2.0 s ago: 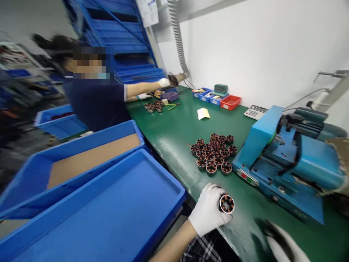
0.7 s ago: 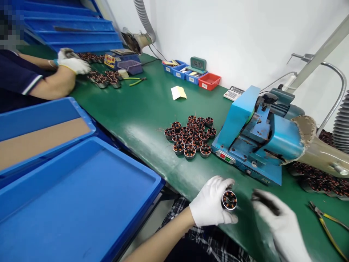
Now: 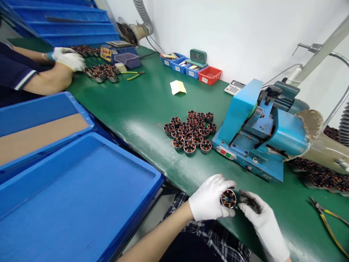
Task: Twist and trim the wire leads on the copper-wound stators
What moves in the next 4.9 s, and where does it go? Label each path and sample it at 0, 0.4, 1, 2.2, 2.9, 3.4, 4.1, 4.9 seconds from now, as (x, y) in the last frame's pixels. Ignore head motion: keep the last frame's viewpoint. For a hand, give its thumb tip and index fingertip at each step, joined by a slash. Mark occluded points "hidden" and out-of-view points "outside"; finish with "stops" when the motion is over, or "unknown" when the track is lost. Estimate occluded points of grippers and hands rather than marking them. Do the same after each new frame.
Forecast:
copper-wound stator: (229, 199) (229, 198) (227, 196) (226, 197) (232, 202) (225, 199) (233, 202) (233, 205)
left hand: (234, 218)/(236, 186) (236, 214)/(234, 191) (233, 211)/(235, 186) (229, 210)/(232, 193) (229, 222)/(238, 196) (233, 219)/(232, 192) (233, 207)/(237, 202) (232, 207)/(234, 205)
right hand: (242, 202)/(243, 194) (237, 203)/(234, 205) (231, 203)/(227, 199) (233, 207)/(229, 206) (244, 200)/(238, 190) (261, 204)/(250, 197) (236, 204)/(234, 212) (242, 206)/(242, 202)

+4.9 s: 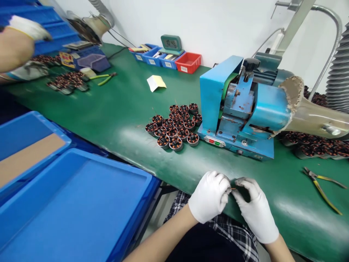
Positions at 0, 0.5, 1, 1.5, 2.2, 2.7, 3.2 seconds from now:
copper-wound stator: (226, 191) (219, 186) (226, 196) (232, 202) (225, 191) (217, 187) (224, 185)
left hand: (225, 192)/(228, 190) (224, 203)/(225, 176) (228, 210)/(234, 196) (228, 211)/(238, 187) (223, 205)/(232, 199) (218, 198)/(223, 182) (227, 191)/(231, 186)
right hand: (236, 190)/(235, 186) (235, 186)/(227, 184) (239, 190)/(237, 200) (246, 193)/(240, 199) (234, 187)/(230, 191) (244, 186)/(236, 188) unknown

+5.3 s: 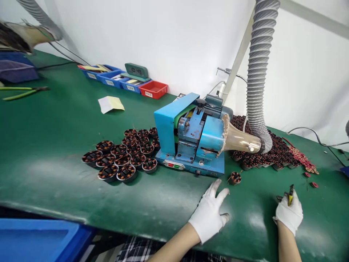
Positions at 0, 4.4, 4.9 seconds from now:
left hand: (226, 219)/(228, 194) (186, 183)/(186, 188) (186, 184)/(186, 187)

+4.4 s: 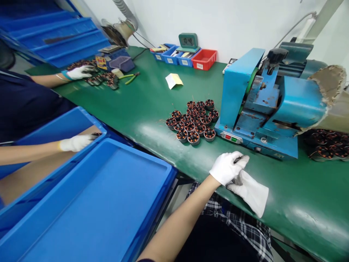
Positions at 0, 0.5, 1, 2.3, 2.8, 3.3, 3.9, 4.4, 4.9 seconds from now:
copper-wound stator: (209, 134) (209, 134) (209, 134) (209, 134) (209, 134) (215, 144) (242, 175) (242, 178) (241, 179)

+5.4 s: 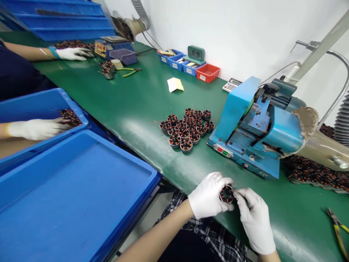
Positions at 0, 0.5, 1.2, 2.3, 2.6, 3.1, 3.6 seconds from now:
copper-wound stator: (227, 194) (226, 196) (226, 196) (231, 201) (232, 202) (234, 200) (236, 200)
left hand: (231, 208)/(232, 186) (232, 213)/(234, 182) (232, 213)/(233, 188) (253, 234)/(255, 189) (234, 206)/(243, 194) (234, 203)/(237, 201) (232, 203)/(237, 202)
right hand: (238, 195)/(235, 197) (244, 199)/(239, 195) (244, 190)/(244, 193) unknown

